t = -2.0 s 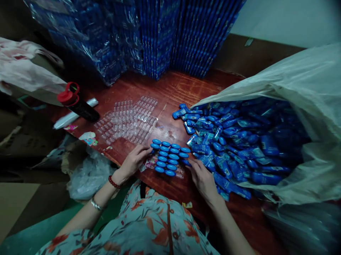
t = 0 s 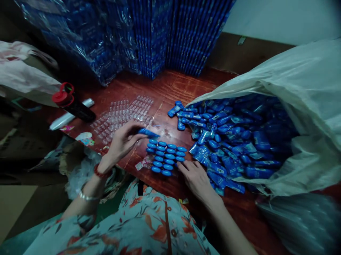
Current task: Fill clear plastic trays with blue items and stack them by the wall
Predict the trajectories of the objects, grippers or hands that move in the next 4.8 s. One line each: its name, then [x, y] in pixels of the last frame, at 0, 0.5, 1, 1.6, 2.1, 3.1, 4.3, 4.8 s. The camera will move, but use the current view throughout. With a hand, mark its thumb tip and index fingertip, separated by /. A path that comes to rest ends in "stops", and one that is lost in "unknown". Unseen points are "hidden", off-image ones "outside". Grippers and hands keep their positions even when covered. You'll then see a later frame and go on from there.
small blue packet: [149, 133] [148, 156] [147, 152] [150, 150] stops
small blue packet: hidden hidden hidden [197, 176] [200, 182] [146, 162] [149, 151] [148, 151]
small blue packet: hidden hidden hidden hidden [210, 183] [176, 170] [176, 165] [176, 165]
small blue packet: hidden hidden hidden hidden hidden hidden [197, 172] [218, 175]
left hand: [147, 135]/[147, 130] [143, 161]/[149, 157] [146, 157]/[153, 154] [187, 189]/[199, 174] [184, 190]/[200, 189] [138, 165]/[145, 157] [153, 160]/[163, 153] [202, 154]/[203, 149]
right hand: [185, 168]/[176, 163] [182, 166]/[176, 160] [202, 158]/[209, 146] [200, 185]/[198, 165] [208, 177]/[203, 169] [184, 177]/[176, 169] [195, 172]/[199, 164] [226, 172]/[226, 167]

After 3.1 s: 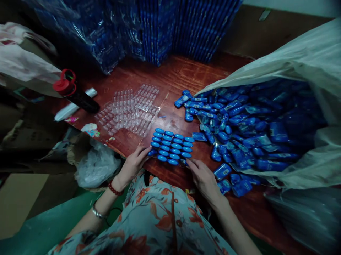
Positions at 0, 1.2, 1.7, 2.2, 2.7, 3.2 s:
small blue packet: [152, 153] [156, 143] stops
small blue packet: hidden [205, 163] [228, 166] [205, 177] [199, 173] [194, 164]
small blue packet: hidden [212, 150] [212, 146] [184, 167] [141, 156] [152, 149]
left hand: [145, 156]/[152, 149] [161, 152]/[173, 145] [212, 146]/[212, 140] [190, 168]/[189, 160] [141, 158]/[139, 150] [146, 153]/[154, 149]
right hand: [193, 168]/[184, 161] [203, 163]/[207, 155] [238, 164]/[237, 159] [211, 168]/[207, 166] [202, 177]/[200, 169] [195, 168]/[195, 162]

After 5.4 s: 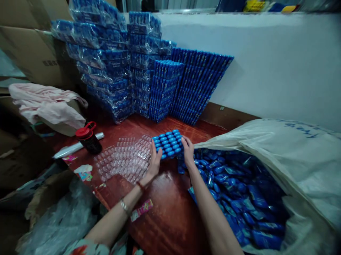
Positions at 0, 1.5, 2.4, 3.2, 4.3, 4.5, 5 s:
clear plastic tray: [169, 145] [170, 136] stops
left hand: [160, 147]/[153, 139] [153, 176]/[154, 165] [169, 182]/[164, 168] [175, 190]/[166, 170] [175, 199]/[174, 186] [160, 193]/[163, 184] [119, 165]/[104, 156]
right hand: [182, 138]/[179, 136] [221, 166]/[226, 162] [257, 169]/[259, 166] [181, 173]/[182, 160] [187, 202]/[186, 192] [171, 209]/[166, 197] [171, 207]/[168, 195]

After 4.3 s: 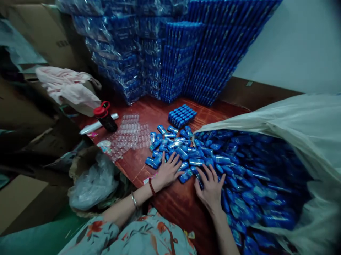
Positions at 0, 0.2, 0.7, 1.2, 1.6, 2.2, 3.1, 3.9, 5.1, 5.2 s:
clear plastic tray: [123, 142] [123, 142] [123, 141] [125, 139] [158, 184] [169, 198] [165, 196] stops
small blue packet: hidden hidden hidden hidden hidden hidden [185, 192] [183, 187] [173, 187] [172, 187]
small blue packet: hidden hidden hidden hidden hidden [158, 165] [158, 167] [163, 172] [171, 172] [170, 172]
left hand: [184, 173]/[184, 162] [170, 167]/[173, 160] [133, 142]/[119, 134] [125, 150]/[124, 147] [145, 173]/[146, 167] [160, 180]/[162, 178] [158, 164]/[167, 159] [161, 170]/[163, 167] [165, 179]/[170, 171] [169, 181]/[173, 169]
right hand: [196, 177]/[195, 168] [180, 181]/[175, 171] [180, 179]/[177, 169] [184, 186]/[180, 175] [182, 186]/[177, 175] [176, 176]/[172, 166] [188, 189]/[187, 182] [182, 191]/[181, 184] [173, 189]/[175, 188] [172, 189]/[175, 188]

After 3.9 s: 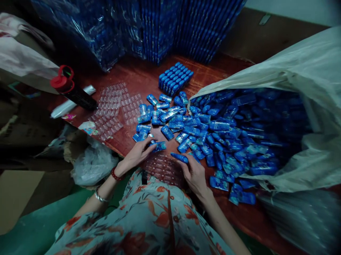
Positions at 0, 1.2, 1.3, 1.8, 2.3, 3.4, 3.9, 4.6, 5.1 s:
small blue packet: [180, 157] [170, 158] [169, 158] [173, 159] [175, 159] [174, 156] [174, 154] hidden hidden
small blue packet: [158, 146] [166, 145] [166, 144] [163, 146] [165, 140] [166, 150] stops
left hand: [156, 145]/[158, 142] [161, 152]/[166, 143] [165, 153]/[169, 141] [166, 153]/[170, 143] [160, 147]/[172, 143] [160, 149]/[166, 150] [158, 152]/[165, 150] [165, 170]/[159, 150] [166, 168]/[158, 148]
right hand: [179, 161]/[177, 155] [170, 160]/[172, 159] [169, 160]/[171, 158] [175, 161]/[176, 160] [178, 163]/[178, 161] [173, 159]/[175, 158] [170, 158]/[174, 147] [167, 152]/[166, 151] [166, 151]/[164, 147]

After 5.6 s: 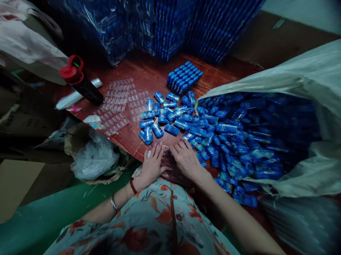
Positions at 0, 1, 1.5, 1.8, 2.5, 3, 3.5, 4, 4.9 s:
small blue packet: [158, 130] [161, 127] [170, 156] [173, 154] [173, 150] [173, 150] [173, 150] [173, 150] [168, 151]
small blue packet: [172, 130] [179, 127] [185, 161] [183, 158] [185, 157] [185, 157] [185, 157] [185, 157] [181, 154]
small blue packet: hidden hidden [148, 138] [148, 138] [145, 137] [137, 136] [134, 141] [170, 157] [170, 158]
small blue packet: hidden hidden [191, 144] [191, 144] [191, 144] [206, 146] [180, 162] [178, 161] [176, 159]
left hand: [169, 166]/[164, 146] [162, 131]/[165, 128] [164, 158]/[169, 153] [164, 156]/[175, 152] [147, 138]/[145, 129] [142, 142]/[142, 136] [135, 145]/[130, 135] [164, 163]/[173, 157] [165, 162]/[173, 152]
right hand: [174, 153]/[169, 147] [179, 130]/[176, 122] [187, 167]/[184, 161] [186, 163]/[180, 159] [197, 154]/[189, 148] [202, 149]/[202, 143] [184, 169]/[181, 159] [184, 168]/[177, 164] [175, 163]/[172, 158]

